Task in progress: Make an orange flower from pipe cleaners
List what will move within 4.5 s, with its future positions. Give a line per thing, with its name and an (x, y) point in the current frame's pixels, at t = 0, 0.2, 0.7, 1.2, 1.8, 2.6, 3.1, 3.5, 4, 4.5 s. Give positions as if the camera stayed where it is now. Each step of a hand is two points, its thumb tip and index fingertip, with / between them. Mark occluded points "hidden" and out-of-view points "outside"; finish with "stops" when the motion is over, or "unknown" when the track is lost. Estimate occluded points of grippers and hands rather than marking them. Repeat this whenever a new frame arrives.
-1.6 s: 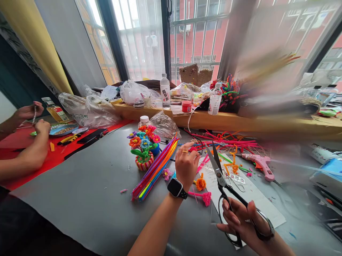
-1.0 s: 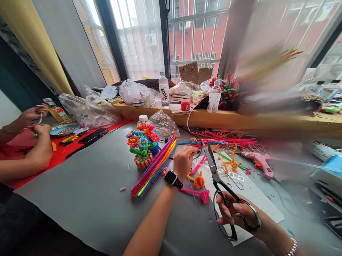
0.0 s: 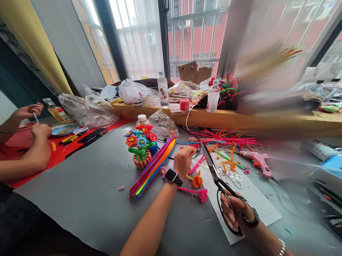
thin wire stem: (197, 149) (197, 149) (198, 148) (199, 149) (197, 149) (200, 148) (201, 149) (202, 149) (201, 149) (205, 148)
left hand: (193, 151)/(197, 153) (193, 152)/(197, 154) (194, 151)/(197, 153) (194, 153)/(199, 153) (193, 152)/(197, 152) (194, 151)/(199, 152) (196, 153)/(201, 154) (195, 154)/(201, 155) (195, 153)/(200, 154) (200, 156)/(204, 153)
right hand: (227, 196)/(226, 208) (230, 193)/(223, 205) (237, 199)/(221, 207) (228, 194)/(228, 211) (232, 205)/(215, 209) (229, 206)/(219, 212) (239, 207)/(217, 208) (244, 205)/(230, 215) (232, 201)/(227, 214) (235, 203)/(226, 213)

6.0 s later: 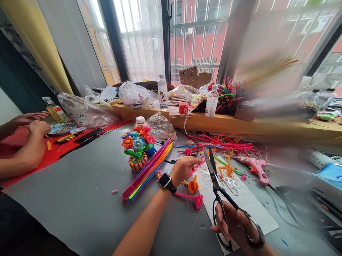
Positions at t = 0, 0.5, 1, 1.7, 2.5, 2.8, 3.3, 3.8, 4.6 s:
large black-handled scissors: (216, 187) (218, 188) (220, 185) (219, 181) (218, 183) (219, 186) (219, 184) (220, 182) (231, 192)
thin wire stem: (204, 160) (204, 159) (201, 161) (201, 161) (201, 161) (201, 161) (202, 161) (203, 162) (177, 147)
left hand: (193, 162)/(203, 163) (198, 162)/(204, 162) (198, 162)/(200, 163) (199, 162)/(202, 162) (196, 162)/(202, 163) (196, 163)/(201, 163) (198, 163)/(202, 164) (199, 164)/(201, 165) (178, 148)/(181, 148)
right hand: (237, 213)/(219, 220) (228, 208)/(221, 219) (231, 204)/(223, 216) (230, 200)/(222, 211) (229, 208)/(221, 214) (227, 210)/(224, 222) (224, 210)/(218, 217) (226, 207)/(219, 215) (239, 217)/(244, 225)

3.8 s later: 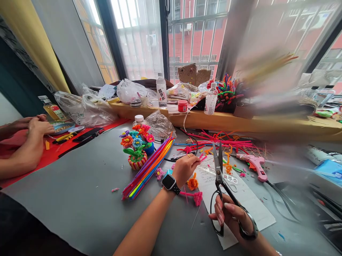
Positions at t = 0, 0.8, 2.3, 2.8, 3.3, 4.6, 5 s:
large black-handled scissors: (220, 179) (229, 189) (235, 184) stops
short orange pipe cleaner piece: hidden (209, 149) (209, 149) (209, 149) (209, 149) (213, 134) (221, 126)
thin wire stem: (203, 160) (176, 145) hidden hidden hidden hidden hidden
left hand: (199, 162)/(200, 163) (178, 147)/(181, 146) (198, 157)/(198, 157) (196, 154)/(194, 154) (193, 153)/(191, 151) (190, 168)/(189, 162) (190, 162)/(190, 157)
right hand: (225, 204)/(218, 211) (237, 212)/(242, 220) (224, 157)/(225, 160) unknown

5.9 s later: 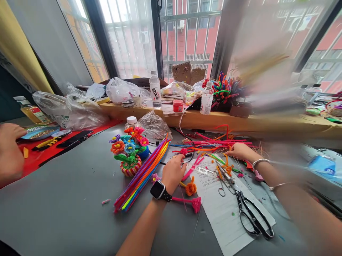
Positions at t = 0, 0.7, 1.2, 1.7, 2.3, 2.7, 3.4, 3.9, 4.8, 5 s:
bent orange pipe cleaner: (226, 166) (229, 146) (240, 148) (197, 161) (199, 159) (197, 157) (194, 156) (192, 176) hidden (203, 157)
long straight orange pipe cleaner: hidden hidden hidden hidden hidden hidden hidden (206, 187) (185, 192) (184, 194)
left hand: (186, 164)/(186, 158) (185, 164)/(186, 159) (186, 162)/(187, 157) (201, 164)/(202, 166) (191, 156)/(191, 159) (186, 153)/(185, 156) (180, 149)/(181, 153) (190, 155)/(196, 159) (191, 156)/(193, 148) (188, 152)/(190, 161)
right hand: (225, 153)/(228, 154) (230, 135)/(233, 138) (231, 132)/(234, 135) (206, 182)/(204, 184) (211, 141)/(211, 137) (210, 138)/(210, 133) unknown

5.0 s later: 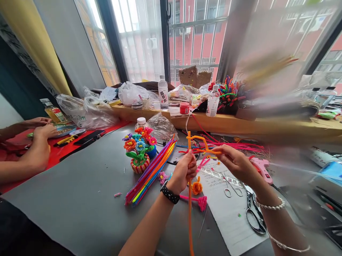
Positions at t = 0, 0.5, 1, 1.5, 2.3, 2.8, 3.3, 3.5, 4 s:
bent orange pipe cleaner: (211, 151) (207, 160) (223, 191) (231, 176) (239, 185) (249, 193) (245, 184) (241, 184) (241, 184)
long straight orange pipe cleaner: (190, 191) (186, 200) (189, 202) (193, 201) (205, 201) (203, 201) (209, 196) (203, 196) (199, 195)
left hand: (195, 152)/(196, 160) (197, 152)/(198, 162) (206, 158)/(205, 160) (205, 158)/(203, 155) (216, 166)/(217, 161) (228, 144)/(226, 154) (228, 141)/(237, 155) (224, 143)/(232, 155) (228, 143)/(231, 160)
right hand: (217, 154)/(211, 153) (210, 163)/(211, 167) (206, 162)/(205, 163) (212, 156)/(208, 156) (220, 151)/(216, 153) (232, 150)/(227, 151) (236, 148)/(231, 148) (232, 150)/(229, 150) (232, 151)/(227, 144)

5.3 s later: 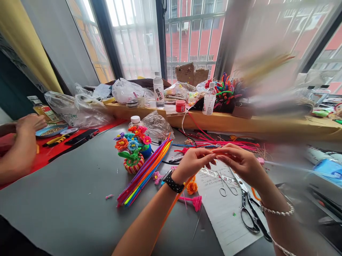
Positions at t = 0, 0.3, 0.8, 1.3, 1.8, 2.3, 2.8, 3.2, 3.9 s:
bent orange pipe cleaner: (255, 194) (251, 195) (217, 155) (217, 157) (216, 153) (236, 200) (229, 195) (225, 185) (225, 193)
long straight orange pipe cleaner: (175, 201) (209, 156) (194, 177) (191, 190) (194, 191) (194, 186) (192, 190) (189, 188) (212, 155)
left hand: (218, 156)/(219, 162) (217, 156)/(219, 160) (213, 157)/(215, 160) (213, 153)/(211, 165) (210, 151)/(210, 162) (205, 148)/(208, 159) (205, 148)/(209, 155) (208, 149)/(208, 151) (212, 156)/(213, 146)
right hand: (219, 157)/(212, 154) (218, 154)/(211, 152) (214, 158)/(209, 158) (212, 159)/(208, 162) (210, 157)/(205, 160) (208, 154)/(202, 150) (208, 154)/(203, 148) (211, 153)/(206, 150) (217, 150)/(214, 147)

